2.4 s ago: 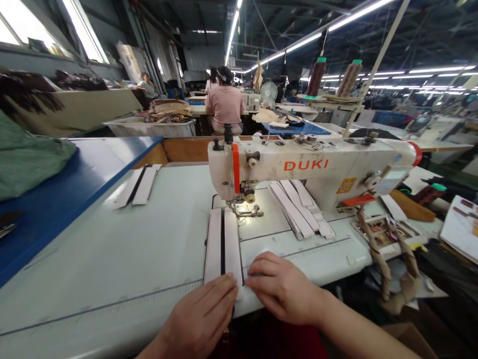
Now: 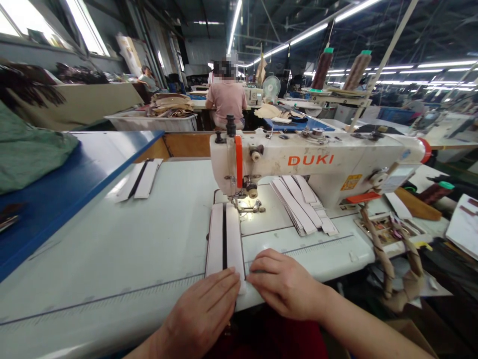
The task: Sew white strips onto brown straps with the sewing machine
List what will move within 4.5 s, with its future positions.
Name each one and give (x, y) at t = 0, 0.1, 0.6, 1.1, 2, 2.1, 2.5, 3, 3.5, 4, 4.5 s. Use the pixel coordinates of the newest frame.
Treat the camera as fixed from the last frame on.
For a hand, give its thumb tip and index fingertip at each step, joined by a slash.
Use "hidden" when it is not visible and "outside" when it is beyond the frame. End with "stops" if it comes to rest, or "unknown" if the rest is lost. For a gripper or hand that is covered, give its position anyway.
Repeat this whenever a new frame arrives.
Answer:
brown zipper strap with white strips: (225, 249) (224, 249) (227, 249) (225, 248) (224, 245) (224, 241) (225, 258) (226, 256) (225, 259) (226, 259) (225, 246)
left hand: (227, 300)/(243, 293) (228, 299)/(243, 293) (235, 294)/(243, 291) (235, 292)/(243, 291) (232, 291)/(243, 288) (229, 266)/(242, 261) (235, 236)/(238, 217) (235, 236)/(239, 218) (235, 238)/(240, 226) (226, 248)/(239, 242) (236, 291)/(246, 282)
right hand: (258, 288)/(244, 288) (258, 288)/(245, 287) (261, 285)/(247, 284) (247, 287)/(241, 284) (242, 287)/(248, 288) (244, 288)/(250, 290) (243, 290)/(250, 293) (240, 294)/(249, 291) (244, 292)/(251, 293) stops

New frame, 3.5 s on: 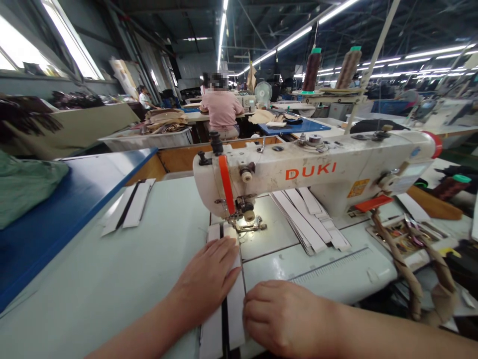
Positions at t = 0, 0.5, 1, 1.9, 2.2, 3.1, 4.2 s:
brown zipper strap with white strips: (226, 294) (227, 294) (224, 280) (225, 282) (224, 283) (223, 273) (224, 250)
left hand: (236, 266)/(241, 249) (226, 281)/(241, 269) (239, 344)/(251, 327) (225, 349)/(248, 333) (229, 351)/(247, 333) (230, 332)/(246, 323) (225, 234)/(233, 231)
right hand: (251, 337)/(259, 336) (250, 332)/(259, 334) (250, 334)/(255, 331) (266, 335)/(253, 330) (260, 338)/(246, 331) (255, 325)/(250, 327) (242, 242)/(239, 245)

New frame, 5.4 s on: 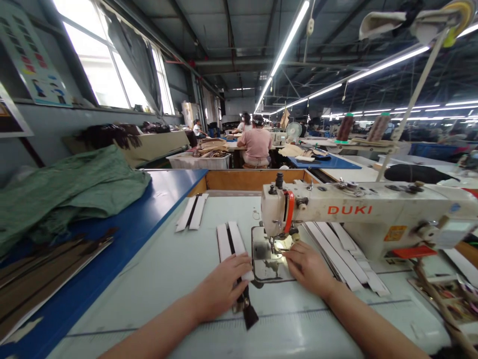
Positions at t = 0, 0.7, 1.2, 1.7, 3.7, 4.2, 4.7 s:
brown zipper strap with white strips: (233, 255) (229, 293) (192, 294) (203, 289) (187, 215) stops
dark brown zipper strap: hidden hidden hidden hidden outside (72, 267) (237, 318)
left hand: (243, 279)/(254, 268) outside/(241, 345) (126, 271)/(134, 262) (135, 275)/(151, 263) (46, 304)/(43, 298) (48, 252)/(74, 254) (241, 304)/(242, 291)
right hand: (287, 258)/(281, 260) (276, 312)/(262, 307) (239, 280)/(242, 283) unknown

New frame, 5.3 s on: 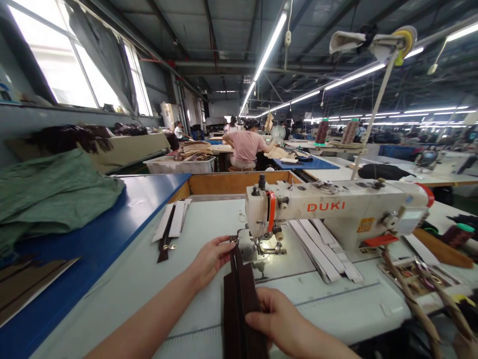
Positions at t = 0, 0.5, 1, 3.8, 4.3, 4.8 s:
dark brown zipper strap: (241, 311) (243, 301) (242, 293) (244, 300) stops
white strip: hidden hidden (323, 245) (230, 281) stops
left hand: (237, 245)/(234, 239) (244, 243)/(245, 243) (243, 230)/(240, 234) (232, 288)/(238, 278) stops

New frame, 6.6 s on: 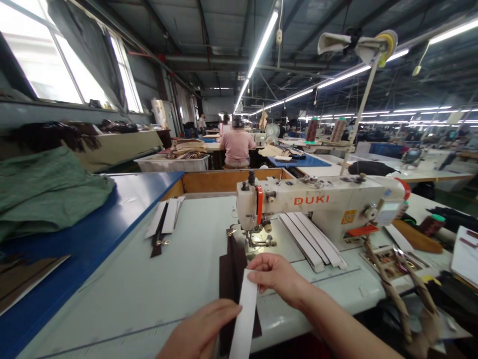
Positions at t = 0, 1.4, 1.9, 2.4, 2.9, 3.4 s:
dark brown zipper strap: (235, 289) (235, 305) (242, 298) (243, 300) (242, 294) (243, 290)
white strip: (244, 319) (224, 307) (241, 295) (239, 292) (240, 287) (241, 284)
left hand: (214, 317)/(243, 309) (218, 287)/(236, 269) (233, 272)/(247, 263) (231, 276)/(244, 263) stops
right hand: (245, 277)/(248, 273) (231, 302)/(233, 271) (240, 304)/(229, 280) (240, 318)/(231, 295) (243, 312)/(236, 297) (246, 302)/(241, 296)

